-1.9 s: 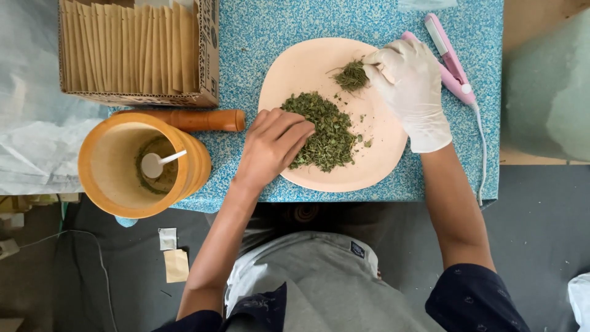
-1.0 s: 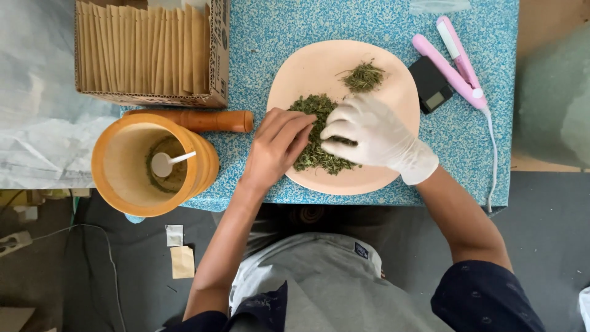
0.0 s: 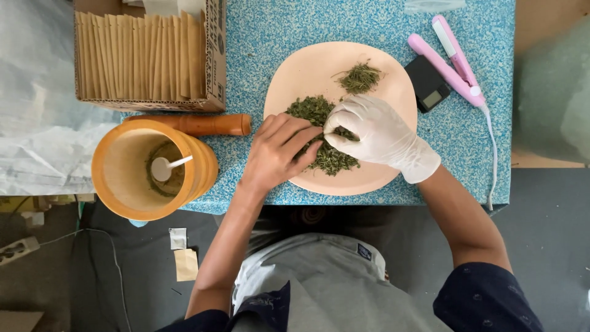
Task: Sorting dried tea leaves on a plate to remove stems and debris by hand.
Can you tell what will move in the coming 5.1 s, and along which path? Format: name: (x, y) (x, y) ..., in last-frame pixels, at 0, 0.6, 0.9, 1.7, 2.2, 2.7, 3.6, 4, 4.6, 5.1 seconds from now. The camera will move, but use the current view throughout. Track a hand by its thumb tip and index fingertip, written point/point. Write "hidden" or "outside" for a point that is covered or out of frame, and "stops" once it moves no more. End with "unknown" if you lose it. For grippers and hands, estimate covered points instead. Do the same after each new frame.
left hand: (320, 141)/(320, 133) (318, 138)/(320, 137) (310, 134)/(313, 132) (306, 131)/(309, 128) (295, 128)/(301, 129) (304, 129)/(308, 128) (297, 129)/(302, 129) stops
right hand: (326, 133)/(331, 130) (323, 134)/(329, 130) (323, 135)/(328, 131) (319, 131)/(327, 127) (320, 130)/(329, 127) (319, 134)/(327, 124) (328, 136)/(323, 126) (321, 132)/(318, 124) (325, 135)/(318, 126) (327, 132)/(323, 126)

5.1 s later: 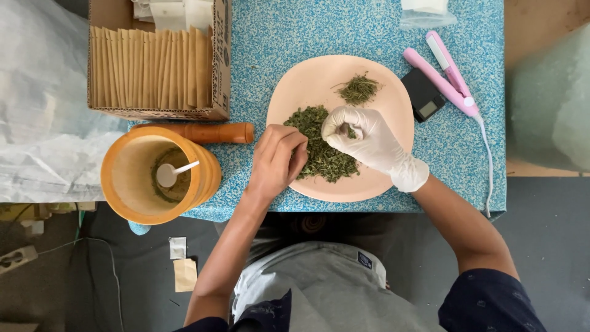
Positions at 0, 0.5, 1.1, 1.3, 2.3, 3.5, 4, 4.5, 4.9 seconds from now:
right hand: (327, 141)/(324, 136) (327, 141)/(321, 131) (326, 134)/(323, 125) (327, 134)/(323, 120) (337, 121)/(326, 118) (367, 82)/(365, 76) (343, 111)/(341, 105) (318, 159)/(328, 156) (324, 162)/(333, 161)

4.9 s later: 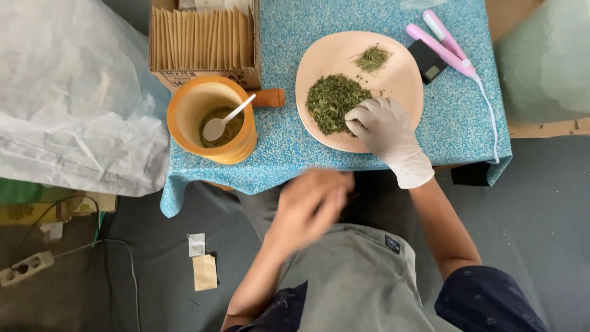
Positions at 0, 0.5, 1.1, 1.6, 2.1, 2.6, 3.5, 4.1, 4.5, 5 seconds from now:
left hand: (340, 193)/(348, 183) (343, 125)/(345, 123) (338, 124)/(340, 122) (344, 134)/(341, 127) (345, 135)/(341, 124) (345, 130)/(342, 120) (342, 129)/(345, 117) (340, 125)/(342, 122) (341, 125)/(340, 116) (336, 121)/(338, 113)
right hand: (345, 120)/(353, 120) (348, 123)/(355, 120) (343, 133)/(344, 123) (395, 70)/(398, 71) (382, 71)/(386, 71) (379, 108)/(382, 112) (350, 129)/(353, 130) (348, 123)/(348, 118) (355, 112)/(354, 110) (376, 57)/(383, 50)

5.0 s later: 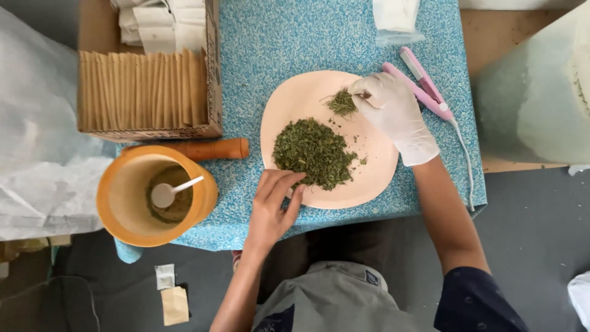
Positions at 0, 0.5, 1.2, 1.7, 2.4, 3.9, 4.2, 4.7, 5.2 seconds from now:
pile of dried tea leaves: (313, 152) (313, 152) (309, 152) (308, 145) (307, 147) (306, 141) stops
left hand: (303, 185)/(306, 177) (296, 177)/(302, 173) (297, 177)/(304, 168) (305, 152)/(310, 148) (298, 153)/(300, 155) (307, 155)/(307, 156) (309, 157)/(310, 158) (306, 157)/(307, 154) (308, 156)/(309, 153)
right hand: (350, 100)/(356, 93) (340, 114)/(336, 110) (319, 147)/(323, 144) (313, 151)/(319, 149) (310, 148)/(314, 147) (309, 152)/(315, 152) stops

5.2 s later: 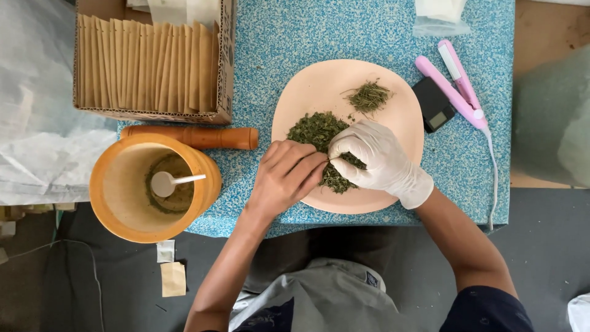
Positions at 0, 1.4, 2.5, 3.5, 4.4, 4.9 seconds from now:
right hand: (329, 157)/(334, 154) (385, 87)/(383, 89) (341, 153)/(339, 153) (332, 172)/(336, 172) (333, 158)/(333, 155) (331, 156)/(333, 152)

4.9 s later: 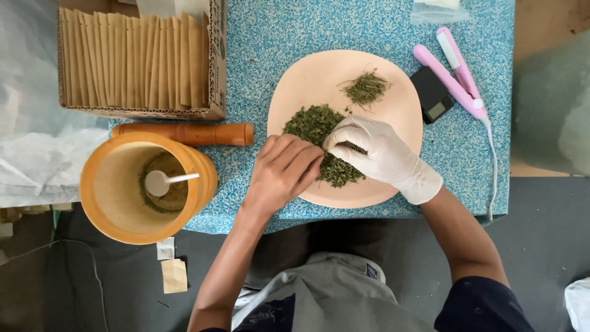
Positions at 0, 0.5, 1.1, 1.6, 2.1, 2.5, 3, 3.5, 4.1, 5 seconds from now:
thin tea stem: (325, 151) (330, 139) (361, 91) hidden hidden hidden hidden hidden hidden hidden
left hand: (323, 154)/(323, 153) (306, 142)/(308, 141) (309, 143)/(311, 140) (311, 143)/(310, 143) (312, 146)/(312, 145) (313, 145)/(314, 143) (316, 145)/(315, 126) (311, 144)/(319, 128) (307, 144)/(317, 131) (296, 149)/(310, 143)
right hand: (328, 150)/(330, 146) (335, 139)/(334, 132) (362, 94)/(367, 88) (377, 82)/(377, 77) (316, 152)/(322, 138) (323, 143)/(329, 139) (355, 106)/(362, 115) (394, 72)/(391, 77) (385, 76)/(380, 74) (319, 174)/(328, 165)

